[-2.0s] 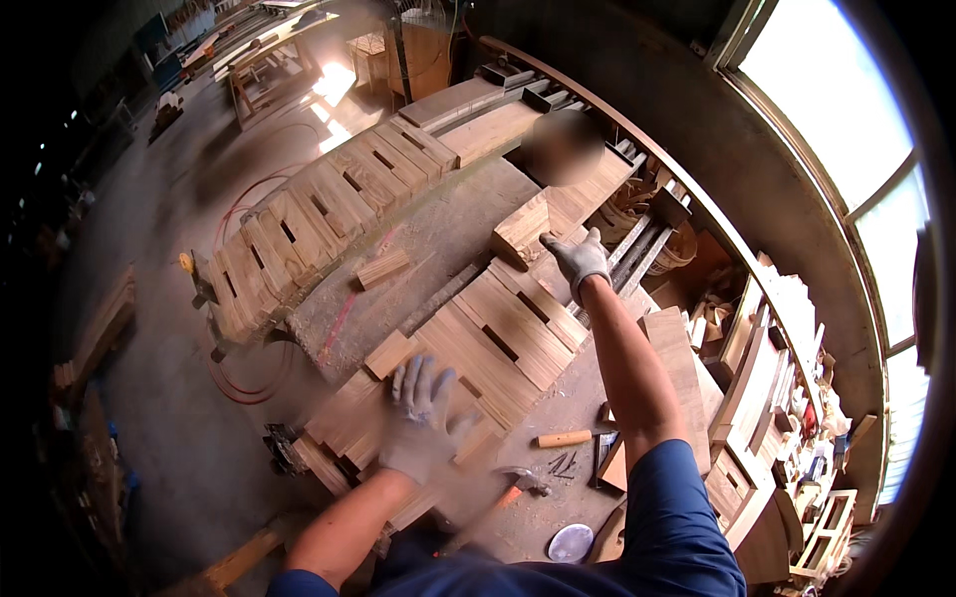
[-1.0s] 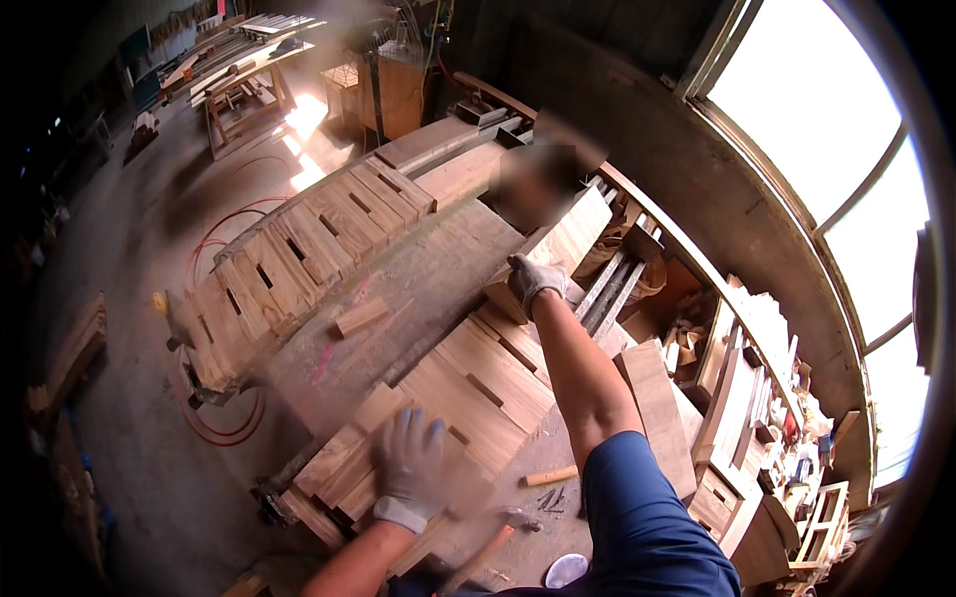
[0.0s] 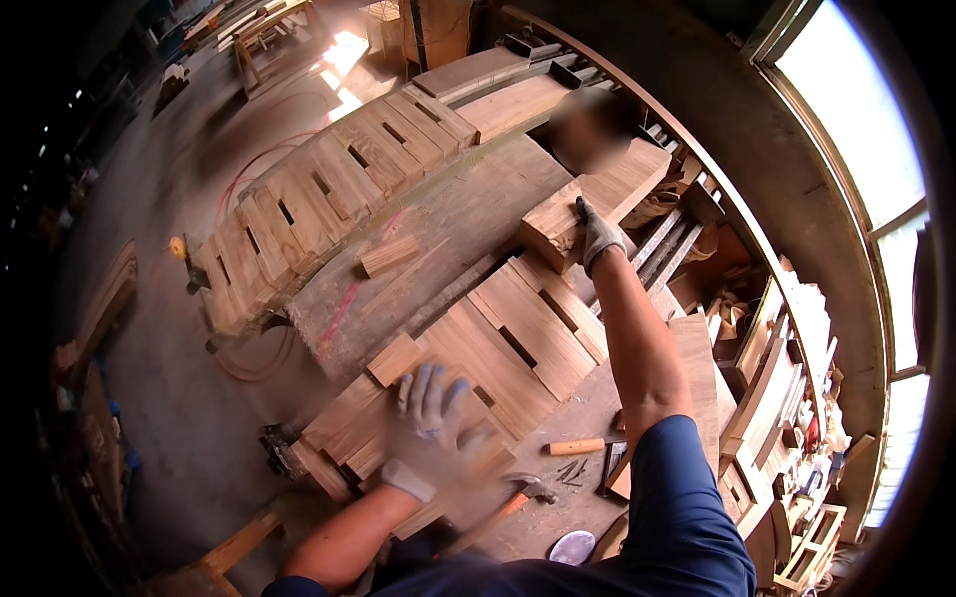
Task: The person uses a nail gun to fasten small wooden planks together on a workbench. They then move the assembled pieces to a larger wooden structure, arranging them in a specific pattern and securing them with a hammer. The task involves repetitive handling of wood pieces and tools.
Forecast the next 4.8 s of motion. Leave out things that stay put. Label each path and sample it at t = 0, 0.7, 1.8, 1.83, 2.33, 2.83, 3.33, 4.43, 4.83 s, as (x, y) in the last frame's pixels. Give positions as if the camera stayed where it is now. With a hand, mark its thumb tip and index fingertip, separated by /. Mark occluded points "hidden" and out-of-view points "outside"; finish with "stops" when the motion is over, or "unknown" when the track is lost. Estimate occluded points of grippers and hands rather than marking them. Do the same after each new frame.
long curved wooden block: (597, 199) (501, 168) (507, 174) stops
notched wooden piece: hidden hidden hidden hidden (463, 471) (463, 471) (471, 473) (608, 293) (570, 277)
left hand: (476, 436)/(462, 382) (474, 439)/(459, 386) (474, 423)/(459, 373) (475, 422)/(460, 373) (423, 387)/(399, 351) (440, 503)/(429, 468) (439, 502)/(446, 476) (437, 473)/(423, 437) (440, 493)/(426, 457)
right hand: (578, 196)/(579, 214) (491, 168)/(493, 197) (547, 294)/(558, 288) (547, 294)/(558, 288) (483, 420)/(506, 367) (467, 474)/(485, 456) (483, 461)/(511, 432) (613, 325)/(623, 317) (576, 283)/(576, 279)

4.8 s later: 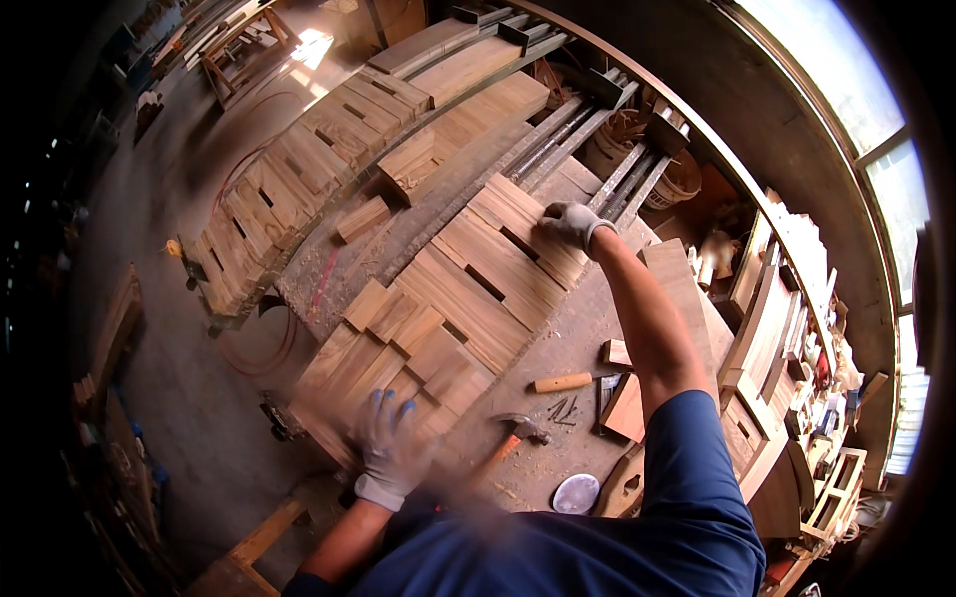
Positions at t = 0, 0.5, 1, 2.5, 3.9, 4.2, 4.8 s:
notched wooden piece: (429, 406) (429, 406) (429, 406) (559, 191) (556, 202) stops
notched wooden piece: (403, 385) (403, 385) (403, 385) (403, 385) (414, 379) (458, 401) (544, 371)
left hand: (432, 443)/(412, 404) (434, 441)/(412, 401) (431, 437)/(413, 399) (424, 414)/(400, 378) (417, 397)/(404, 365) (450, 418)/(443, 382) (533, 435)/(516, 407)
right hand: (544, 224)/(545, 222) (553, 224)/(546, 222) (500, 309)/(512, 278) (574, 208)/(581, 200) (499, 384)/(506, 353) (472, 404)/(464, 397) (520, 374)/(521, 367)

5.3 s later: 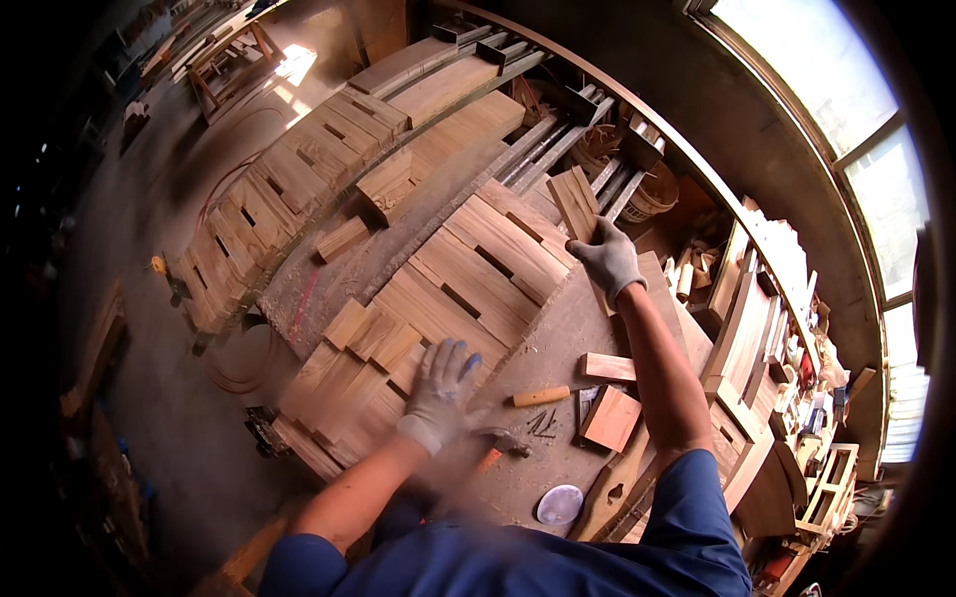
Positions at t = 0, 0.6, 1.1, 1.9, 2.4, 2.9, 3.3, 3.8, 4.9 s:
notched wooden piece: (584, 233) (543, 212) (561, 201) (541, 206) stops
notched wooden piece: (364, 387) (364, 387) (364, 387) (364, 387) (364, 387) (405, 391) (459, 409) (507, 431) (558, 188)
left hand: (486, 406)/(473, 355) (486, 410)/(474, 367) (498, 406)/(487, 357) (393, 368)/(377, 334) (424, 366)/(404, 336) (421, 399)/(394, 362) (460, 419)/(435, 381) (494, 425)/(513, 400) (471, 410)/(460, 358)
right hand: (569, 246)/(583, 233) (532, 206)/(538, 203) (547, 197)/(554, 192) (505, 329)/(513, 300) (503, 323)/(513, 292) (495, 364)/(498, 348) (477, 427)/(485, 422) (519, 434)/(534, 394) (558, 198)/(573, 196)

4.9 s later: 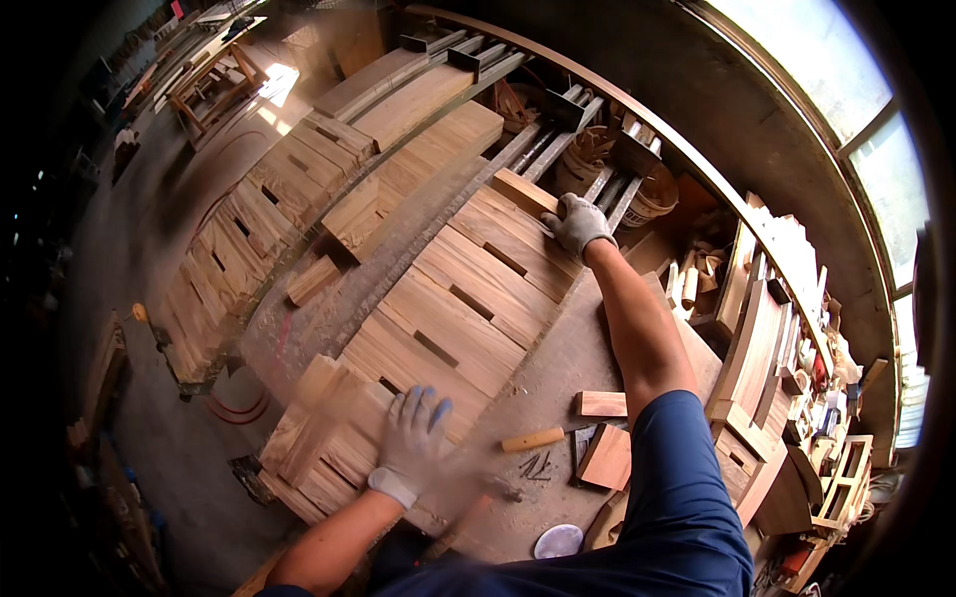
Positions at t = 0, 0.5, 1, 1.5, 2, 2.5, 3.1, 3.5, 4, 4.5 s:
notched wooden piece: (544, 206) (537, 212) (533, 232) stops
notched wooden piece: (318, 425) (318, 425) (318, 425) (320, 426) (383, 465) (479, 500) (599, 294) (564, 188) (551, 196) (551, 218)
notched wooden piece: (297, 410) (297, 410) (297, 410) (299, 405) (361, 439) (422, 441) (414, 354) stops
left hand: (460, 454)/(444, 402) (460, 455)/(444, 401) (468, 442)/(449, 390) (347, 434)/(307, 398) (405, 480)/(341, 427) (447, 465)/(432, 423) (423, 385)/(403, 333) (421, 394)/(402, 344) (420, 397)/(400, 349) (423, 391)/(403, 341)
right hand: (546, 215)/(563, 212) (552, 208)/(552, 209) (584, 283)/(580, 274) (505, 492)/(503, 480) (413, 480)/(420, 454) (492, 451)/(482, 437) (580, 288)/(595, 276) (568, 207)/(576, 195) (544, 199)/(548, 193) (534, 259)/(548, 234)

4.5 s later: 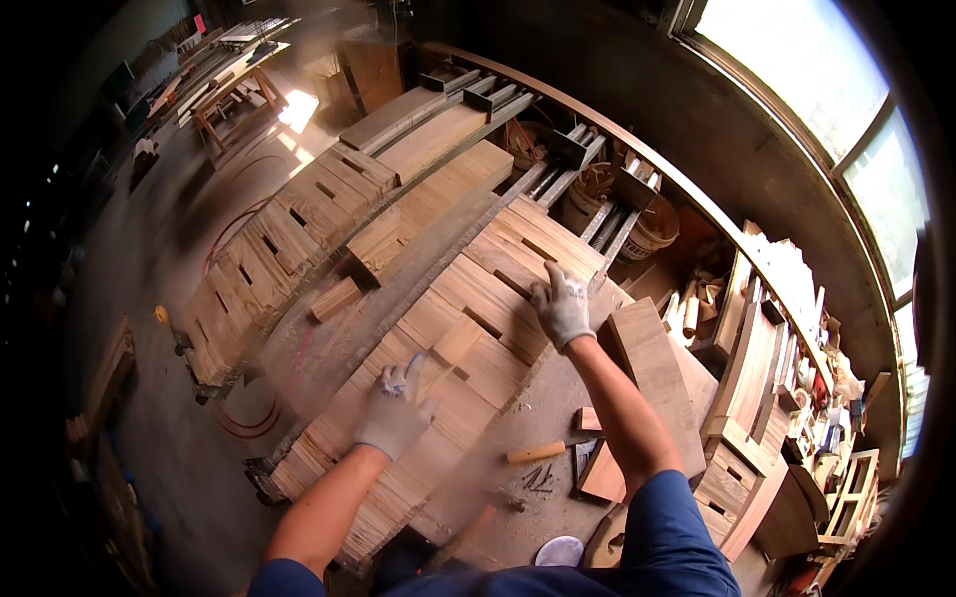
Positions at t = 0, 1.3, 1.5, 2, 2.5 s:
notched wooden piece: (433, 367) (616, 228) (594, 214) (563, 215) (560, 214)
left hand: (433, 405)/(417, 357) (455, 436)/(436, 386) (453, 442)/(434, 391) (449, 450)/(432, 399) (450, 451)/(431, 400)
right hand: (538, 286)/(551, 263) (613, 271)/(625, 264) (599, 246)/(611, 232) (569, 240)/(580, 224) (574, 228)/(580, 227)

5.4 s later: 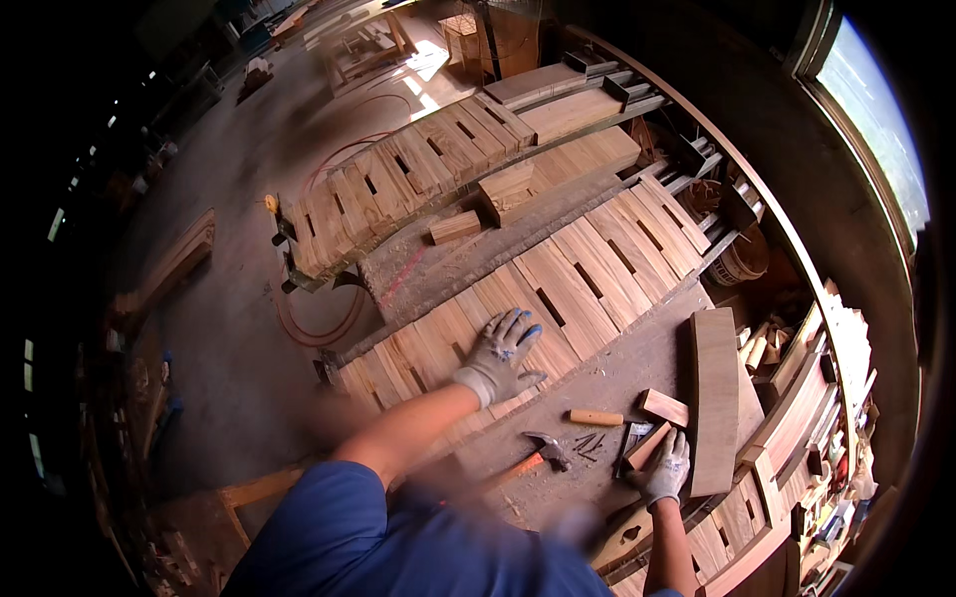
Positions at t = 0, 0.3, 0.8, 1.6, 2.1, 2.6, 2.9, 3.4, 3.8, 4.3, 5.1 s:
left hand: (542, 374)/(536, 326) (542, 375)/(537, 325) (538, 373)/(534, 324) (534, 372)/(532, 324) (535, 372)/(531, 322) (531, 375)/(528, 326) (531, 383)/(529, 332) (528, 390)/(528, 338) (525, 389)/(526, 337) (511, 383)/(517, 331) (512, 351)/(525, 312)
right hand: (632, 472)/(679, 429) (631, 473)/(678, 429) (626, 470)/(674, 430) (626, 470)/(674, 429) (625, 471)/(674, 428) (667, 392)/(689, 372) (699, 270)/(721, 257) (692, 248)/(701, 235) (695, 254)/(701, 242) (695, 250)/(714, 243) (687, 420)/(736, 400)

